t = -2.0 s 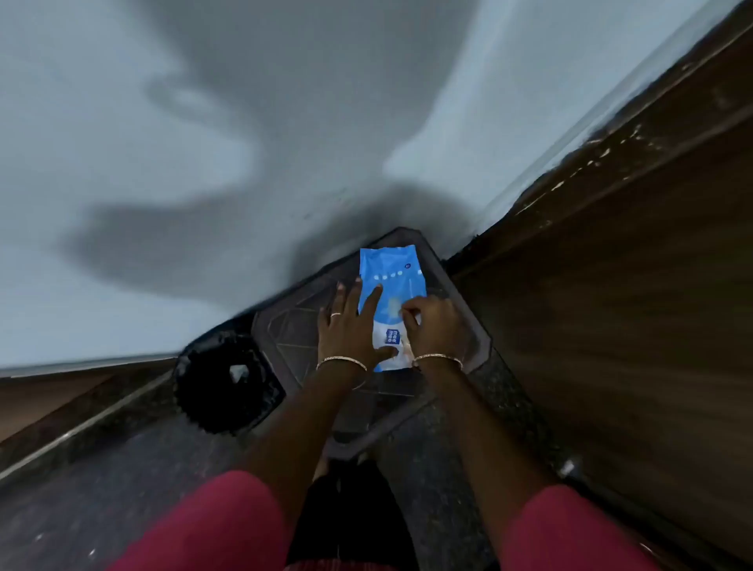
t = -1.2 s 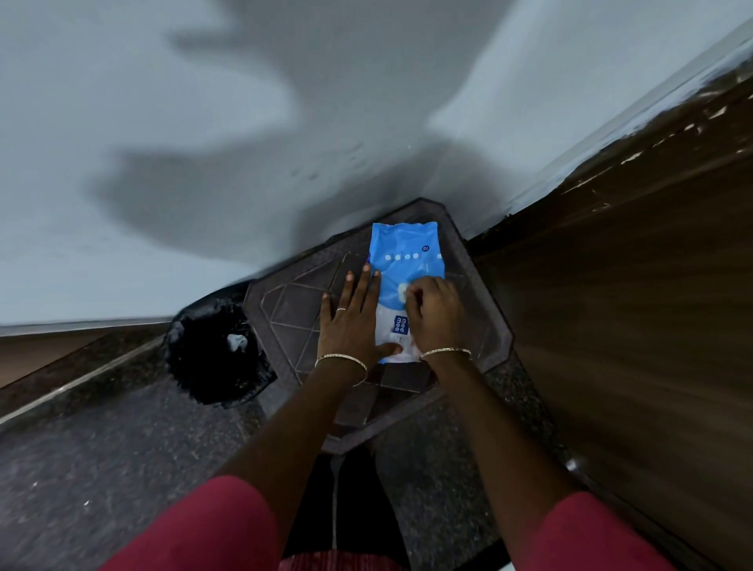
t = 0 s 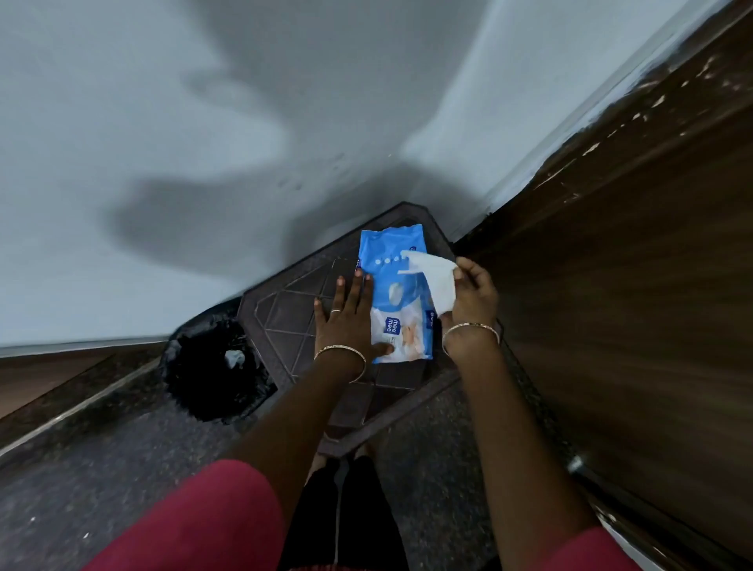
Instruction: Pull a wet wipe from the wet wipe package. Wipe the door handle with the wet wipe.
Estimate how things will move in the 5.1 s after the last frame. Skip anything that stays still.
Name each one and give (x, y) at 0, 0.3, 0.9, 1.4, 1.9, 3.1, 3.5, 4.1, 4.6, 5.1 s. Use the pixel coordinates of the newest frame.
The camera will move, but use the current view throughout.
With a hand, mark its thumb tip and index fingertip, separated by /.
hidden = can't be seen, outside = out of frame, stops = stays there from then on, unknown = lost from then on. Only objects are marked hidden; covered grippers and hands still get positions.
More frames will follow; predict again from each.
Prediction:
white wet wipe: (438, 278) (468, 290) outside outside hidden outside outside outside outside outside
left hand: (392, 341)/(365, 274) (420, 275)/(420, 287) outside outside outside outside outside outside outside outside
right hand: (451, 273)/(454, 262) (480, 291)/(473, 275) unknown

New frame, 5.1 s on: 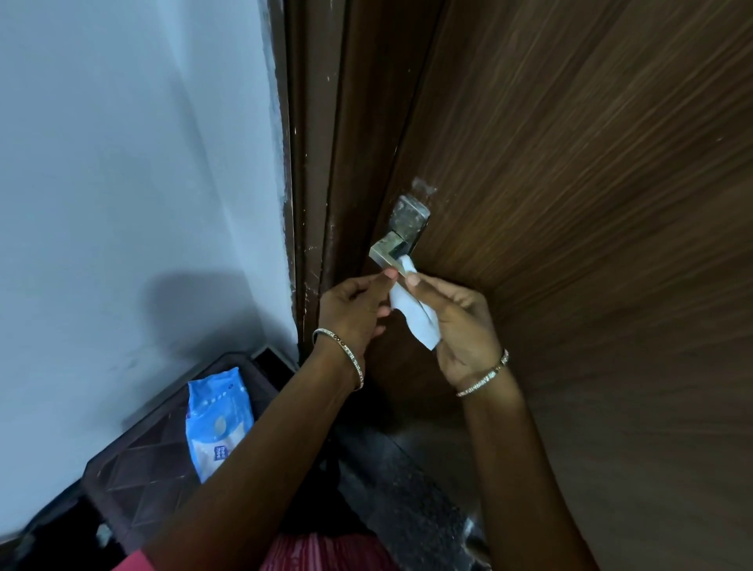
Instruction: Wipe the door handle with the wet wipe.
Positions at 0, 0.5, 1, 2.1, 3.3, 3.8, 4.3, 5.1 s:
white wet wipe: (415, 311) (437, 239) (400, 234) (414, 187) (421, 193) (392, 211) (422, 247) (395, 251)
left hand: (393, 268)/(391, 279) (409, 271)/(406, 285) (408, 278)/(408, 281) (407, 282)/(404, 287) (383, 290)/(387, 287) (354, 279)/(361, 275) (390, 281)/(392, 269) (367, 291)/(377, 279)
right hand: (410, 281)/(400, 276) (430, 266)/(421, 246) (412, 275)/(391, 254) (417, 246)/(406, 205) (416, 229)/(411, 204) (405, 244)/(399, 240) (434, 279)/(418, 262) (387, 257)/(392, 241)

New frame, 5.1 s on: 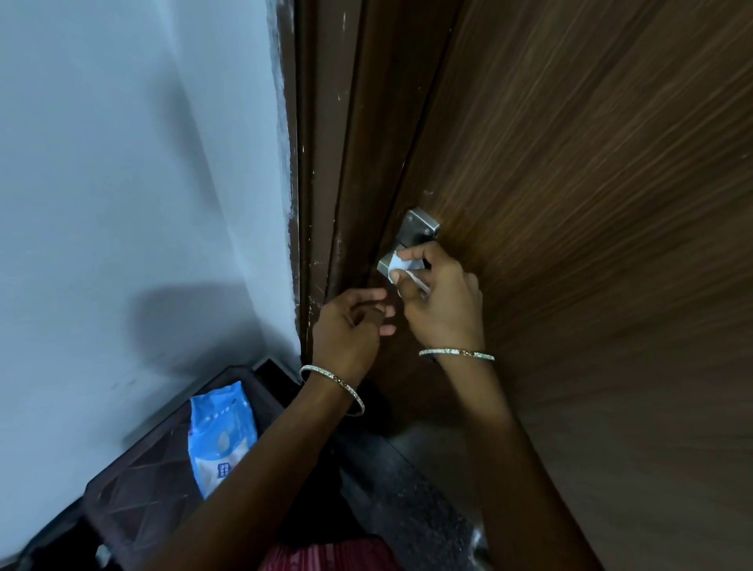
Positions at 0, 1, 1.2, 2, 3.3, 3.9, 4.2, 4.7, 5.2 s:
white wet wipe: (404, 265) (413, 305) (401, 294) (419, 325) (433, 316) (422, 306) (424, 323) (413, 299) (419, 258)
left hand: (375, 305)/(384, 293) (371, 297)/(383, 291) (364, 296)/(375, 287) (403, 298)/(420, 290) (376, 312)/(411, 266) (364, 308)/(389, 257) (361, 306)/(383, 261) (359, 307)/(378, 261) (367, 291)/(375, 278)
right hand: (395, 272)/(400, 255) (413, 284)/(395, 280) (409, 287)/(398, 283) (448, 308)/(412, 292) (450, 308)/(429, 283) (431, 296)/(407, 286) (434, 316)/(414, 293) (473, 281)/(413, 268) (421, 288)/(427, 255)

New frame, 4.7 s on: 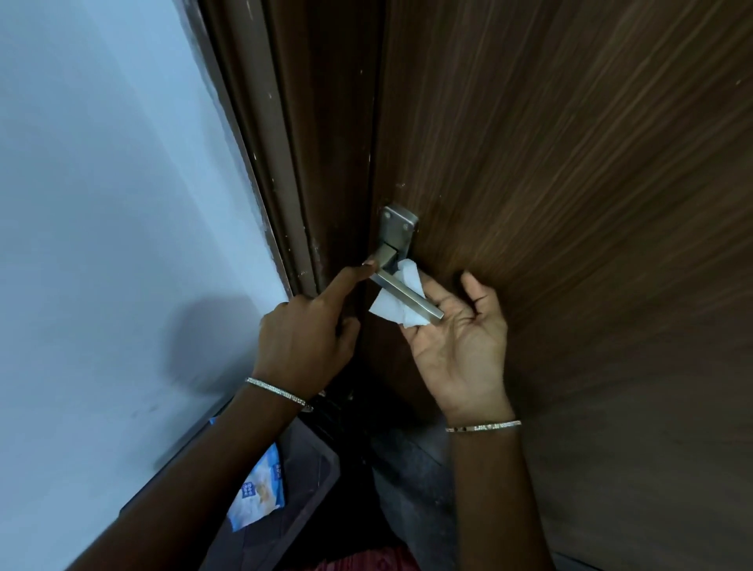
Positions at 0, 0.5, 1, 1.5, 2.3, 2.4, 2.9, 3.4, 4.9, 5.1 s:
white wet wipe: (401, 300) (401, 256) (385, 207) (403, 219) (381, 213) (361, 205) (374, 212) (370, 220) stops
left hand: (346, 315)/(361, 265) (351, 297)/(359, 283) (409, 306)/(418, 299) (416, 291)/(419, 299) (414, 297)/(420, 297) (412, 299)/(417, 294) (417, 300)/(416, 297) (404, 329)/(414, 300) (359, 236)/(370, 230) (355, 227)/(374, 235)
right hand: (462, 274)/(399, 267) (408, 288)/(410, 252) (402, 226)/(392, 203) (413, 231)/(406, 213) (409, 215)/(402, 198) (384, 185)/(383, 195) (376, 245)/(375, 240) (376, 269)/(357, 246) (423, 307)/(417, 287) (421, 307)/(414, 289)

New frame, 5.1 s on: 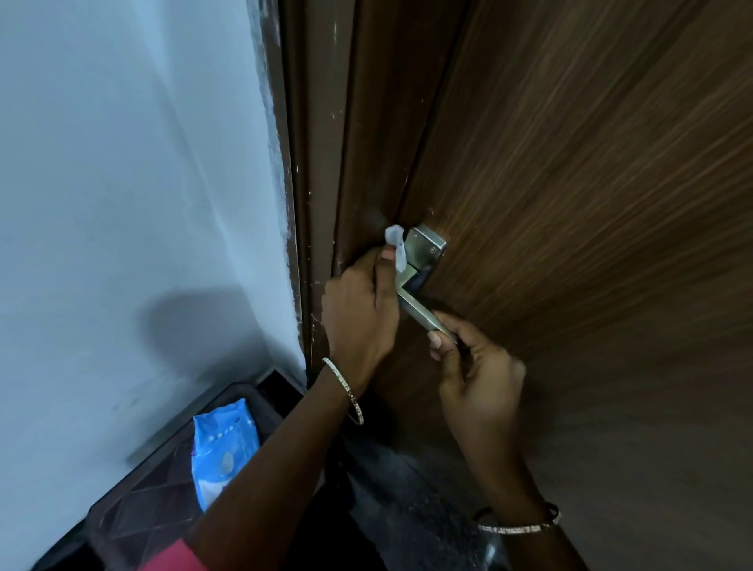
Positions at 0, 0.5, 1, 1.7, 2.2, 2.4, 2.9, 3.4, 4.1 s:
white wet wipe: (397, 244) (390, 255) (388, 257) (387, 253) (383, 262) (385, 264) (397, 302) (414, 300) (385, 261)
left hand: (383, 246)/(398, 253) (368, 257)/(394, 293) (350, 267)/(388, 258) (346, 286)/(393, 286) (376, 274)/(396, 285) (392, 281)/(392, 293) (394, 304)/(397, 303) (411, 314)/(414, 308) (385, 291)/(384, 277)

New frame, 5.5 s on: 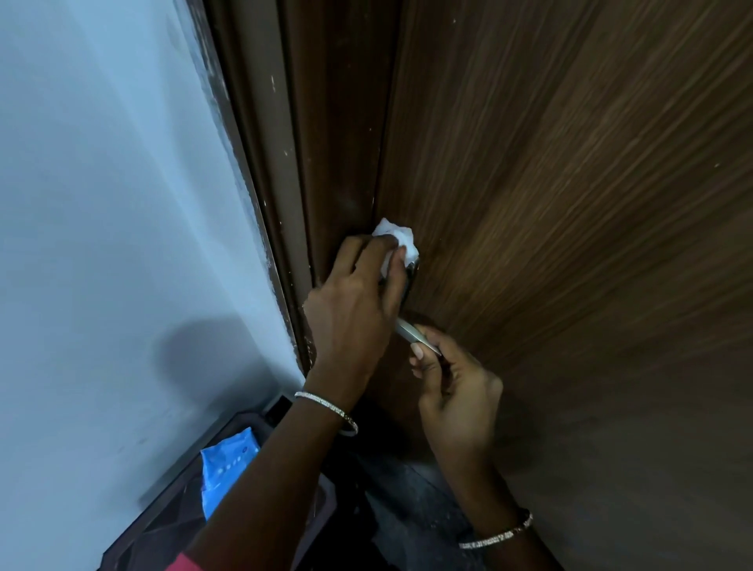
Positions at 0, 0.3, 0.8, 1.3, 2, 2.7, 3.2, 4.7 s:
white wet wipe: (398, 240) (414, 251) (418, 256) (385, 253) (410, 272) (382, 268) (369, 271) (404, 323)
left hand: (400, 251)/(393, 243) (416, 264)/(412, 253) (418, 275)/(428, 265) (374, 253)/(374, 247) (412, 283)/(408, 277) (389, 270)/(378, 260) (367, 275)/(376, 285) (393, 329)/(416, 331)
right hand: (424, 343)/(419, 325) (426, 345)/(418, 325) (427, 345)/(419, 324) (426, 346)/(419, 325) (426, 345)/(420, 325) (425, 345)/(419, 324) (426, 344)/(422, 324) (448, 321)/(413, 313)

